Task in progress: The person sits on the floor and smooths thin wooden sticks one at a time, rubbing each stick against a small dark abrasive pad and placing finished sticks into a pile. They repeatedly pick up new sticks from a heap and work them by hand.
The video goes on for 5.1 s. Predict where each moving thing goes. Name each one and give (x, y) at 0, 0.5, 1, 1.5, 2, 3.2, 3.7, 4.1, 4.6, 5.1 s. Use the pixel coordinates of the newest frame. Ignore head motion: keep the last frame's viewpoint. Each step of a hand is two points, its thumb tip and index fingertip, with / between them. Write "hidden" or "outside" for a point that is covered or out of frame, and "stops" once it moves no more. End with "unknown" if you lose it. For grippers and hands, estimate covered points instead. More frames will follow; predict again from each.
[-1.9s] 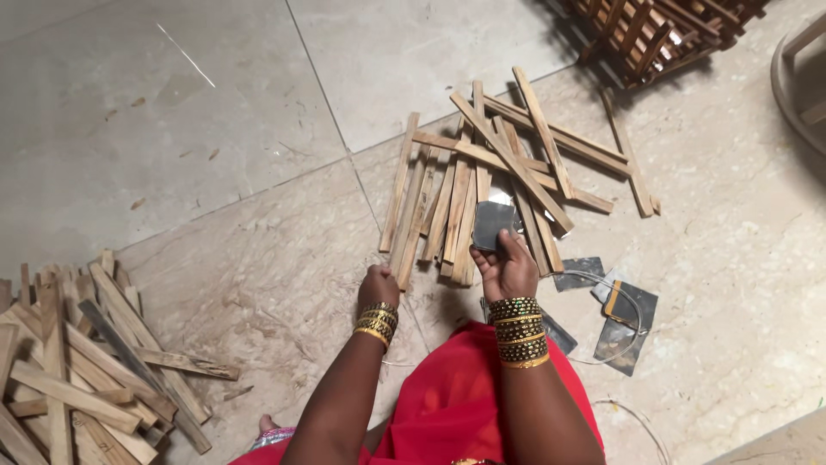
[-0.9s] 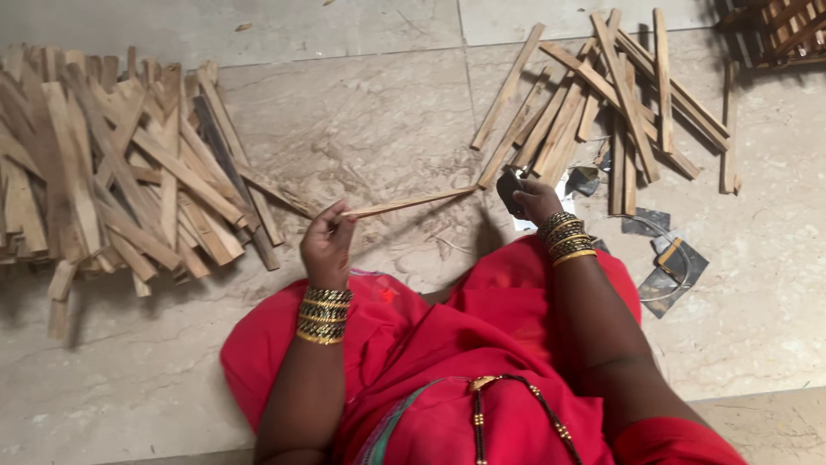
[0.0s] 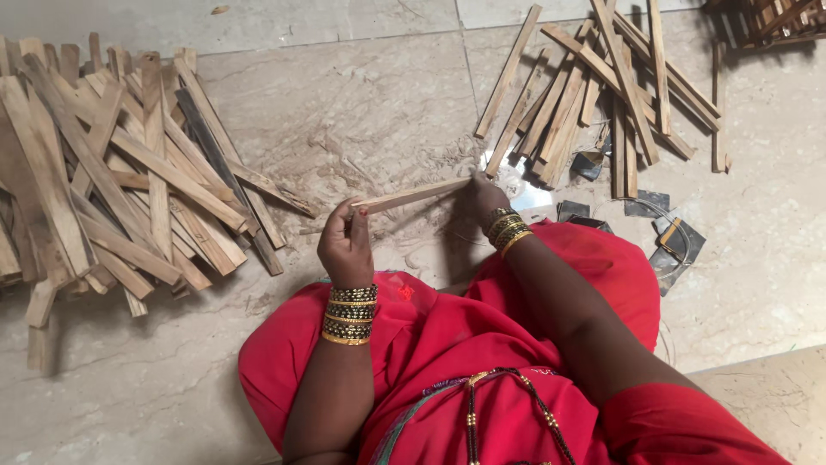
small dark abrasive pad: (479, 180) (370, 190) (367, 201) (445, 182) (468, 179) (401, 206) (369, 223) (450, 199) (442, 200) (399, 210)
thin wooden stick: (410, 195) (411, 197) (408, 198) (398, 200) (394, 201) (401, 222) (412, 229) (403, 226) (396, 225) (395, 225)
left hand: (361, 210)/(356, 200) (363, 218)/(353, 199) (353, 222)/(345, 205) (343, 221)/(333, 205) (335, 221)/(322, 204) (359, 229)/(348, 231) (378, 239)/(362, 233) (360, 224)/(356, 228) (330, 218)/(333, 231) (323, 219)/(325, 232)
right hand: (459, 198)/(468, 171) (400, 226)/(376, 194) (397, 236)/(370, 202) (457, 203)/(439, 175) (458, 194)/(460, 175) (421, 230)/(397, 210) (406, 269)/(378, 236) (448, 214)/(444, 190) (438, 219)/(441, 196) (403, 239)/(396, 213)

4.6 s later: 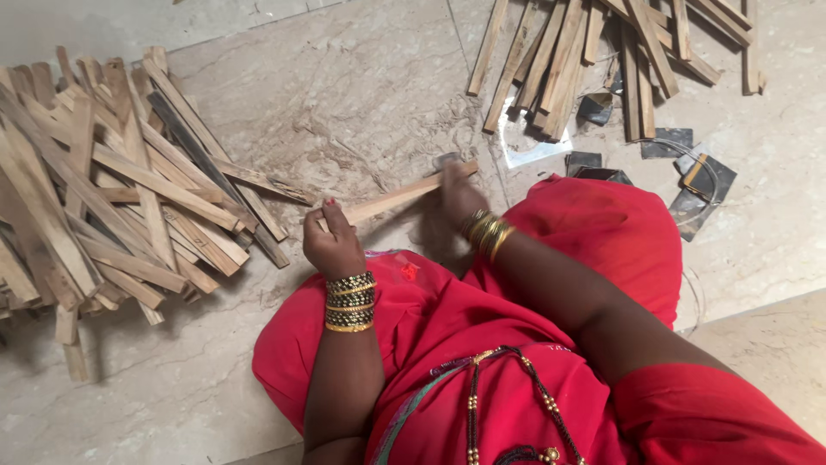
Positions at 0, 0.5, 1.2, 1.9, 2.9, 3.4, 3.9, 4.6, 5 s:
small dark abrasive pad: (448, 163) (403, 180) (419, 172) (419, 170) (369, 192) (430, 170) (467, 170) (481, 168) (480, 161)
thin wooden stick: (398, 196) (397, 197) (398, 197) (398, 195) (404, 193) (394, 198) (397, 206) (405, 200) (395, 165)
left hand: (330, 198)/(335, 211) (324, 199)/(328, 212) (326, 200)/(332, 211) (335, 197)/(335, 208) (349, 217)/(346, 203) (349, 219)/(335, 199) (360, 229)/(344, 198) (363, 222)/(352, 195) (349, 194)/(332, 182)
right hand: (445, 183)/(446, 158) (410, 208)/(399, 183) (423, 207)/(420, 173) (424, 195)/(417, 168) (406, 229)/(381, 197) (438, 186)/(418, 167) (461, 181)/(458, 165) (472, 179)/(468, 165) (475, 163)/(458, 155)

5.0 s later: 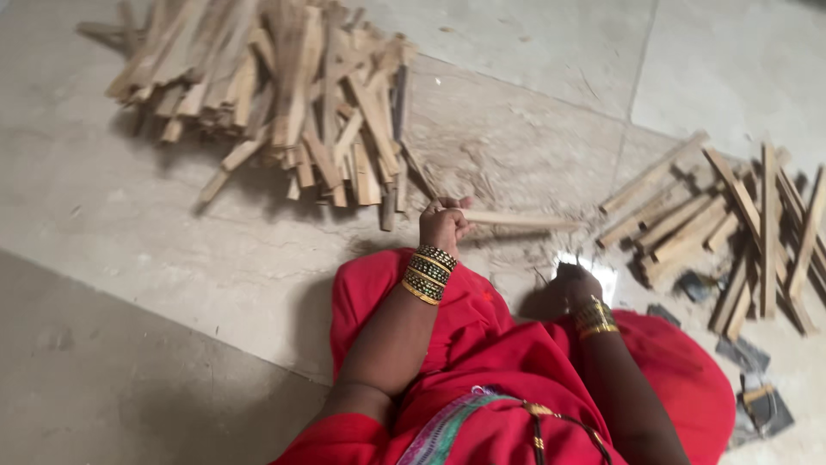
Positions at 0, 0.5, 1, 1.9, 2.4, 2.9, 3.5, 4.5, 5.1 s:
small dark abrasive pad: (568, 267) (573, 260) (570, 258) (740, 291) (732, 275) (721, 267) (659, 255) (493, 215) (508, 221)
thin wooden stick: (514, 220) (291, 68) (351, 103) stops
thin pale wooden stick: (653, 172) (653, 172) (653, 172) (653, 172) (653, 172) (645, 184) (559, 213) (539, 229) (544, 233)
left hand: (461, 217)/(456, 201) (266, 98)/(268, 99) (322, 123)/(390, 88) (608, 232)/(610, 217) (583, 240)/(572, 210) (573, 208)/(568, 200) (465, 217)/(462, 200) (465, 228)/(474, 210) (469, 226)/(468, 209)
right hand: (563, 267)/(553, 251) (570, 270)/(561, 247) (566, 265)/(558, 244) (733, 303)/(749, 287) (733, 294)/(738, 275) (722, 284)/(725, 267) (667, 262)/(656, 252) (494, 248)/(495, 215) (510, 255)/(510, 219)

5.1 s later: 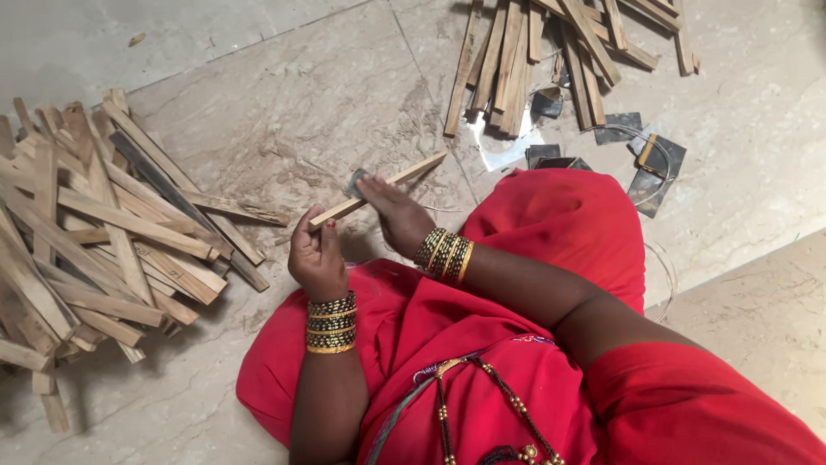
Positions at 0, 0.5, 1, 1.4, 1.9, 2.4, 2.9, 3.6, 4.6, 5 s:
small dark abrasive pad: (359, 183) (423, 157) (391, 175) (410, 167) (431, 157) (438, 161) (382, 175) (395, 168) (437, 158) (425, 165)
thin pale wooden stick: (378, 190) (368, 196) (369, 193) (367, 193) (359, 196) (360, 198) (361, 200) (362, 202) (369, 203) (364, 215)
left hand: (329, 221)/(315, 206) (330, 223)/(322, 212) (318, 224)/(309, 213) (317, 225)/(308, 214) (313, 225)/(303, 215) (313, 223)/(303, 212) (316, 229)/(304, 220) (310, 230)/(301, 225) (325, 220)/(311, 223) (306, 214)/(310, 230)
right hand: (386, 209)/(358, 181) (416, 180)/(411, 150) (416, 199)/(380, 177) (402, 193)/(406, 168) (420, 187)/(418, 165) (428, 189)/(429, 155) (404, 196)/(376, 181) (403, 192)/(395, 164) (424, 156)/(421, 157) (410, 167)/(410, 162)

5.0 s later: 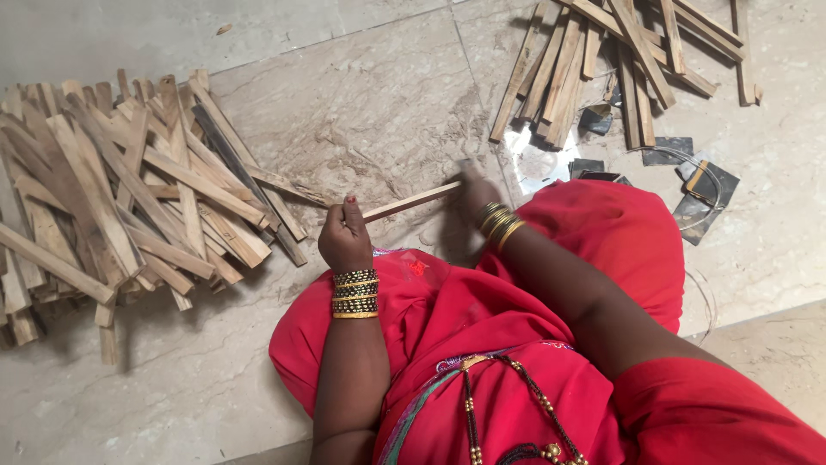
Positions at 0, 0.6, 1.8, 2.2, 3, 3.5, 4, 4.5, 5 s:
small dark abrasive pad: (467, 168) (465, 170) (397, 197) (377, 218) (397, 206) (458, 162) (448, 166) (379, 206) (425, 164)
thin pale wooden stick: (407, 201) (409, 202) (414, 194) (420, 194) (413, 194) (404, 197) (405, 195) (413, 180) (407, 194)
left hand: (351, 197)/(352, 214) (351, 200)/(353, 222) (348, 215)/(357, 209) (353, 215)/(353, 203) (347, 219)/(358, 216) (342, 215)/(351, 212) (353, 219)/(353, 200) (374, 217)/(370, 189) (383, 221)/(384, 193)
right hand: (452, 168)/(452, 165) (460, 190)/(455, 168) (416, 225)/(405, 198) (395, 249)/(379, 218) (411, 233)/(396, 203) (441, 192)/(453, 160) (440, 189)/(439, 174) (413, 225)/(384, 203) (440, 177)/(415, 165)

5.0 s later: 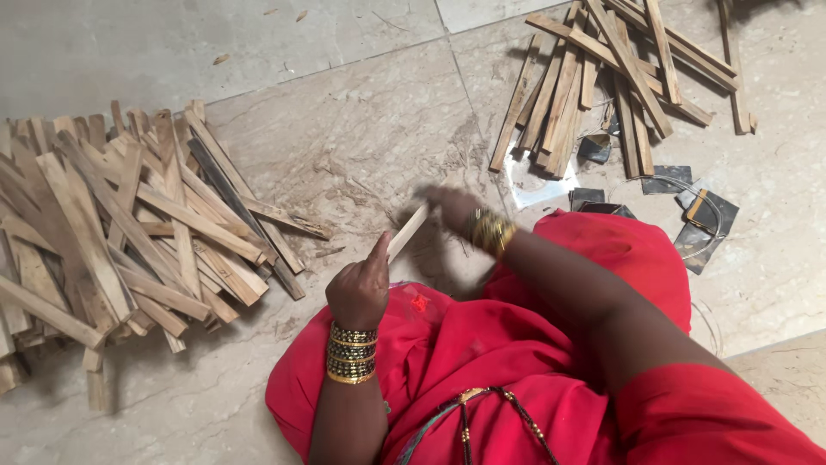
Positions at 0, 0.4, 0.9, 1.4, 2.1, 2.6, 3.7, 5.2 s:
small dark abrasive pad: (425, 194) (450, 175) (488, 181) (471, 201) (559, 123) (622, 114) (579, 119) (419, 222)
thin pale wooden stick: (408, 231) (419, 223) (391, 193) (162, 186) hidden hidden hidden hidden
thin wooden stick with dark marks: (515, 103) (515, 103) (515, 103) (515, 103) (515, 103) (515, 103) (449, 184) (437, 230)
left hand: (383, 257)/(385, 231) (388, 258)/(388, 232) (351, 223)/(344, 207) (187, 265)/(192, 239) (323, 234)/(295, 210) (452, 204)/(428, 170) (382, 236)/(373, 223) (379, 246)/(374, 240)
right hand: (440, 207)/(414, 195) (451, 186)/(434, 171) (482, 184)/(469, 169) (468, 213)/(461, 197) (563, 137)/(557, 115) (631, 123)/(622, 111) (587, 124)/(575, 115) (425, 258)/(420, 216)

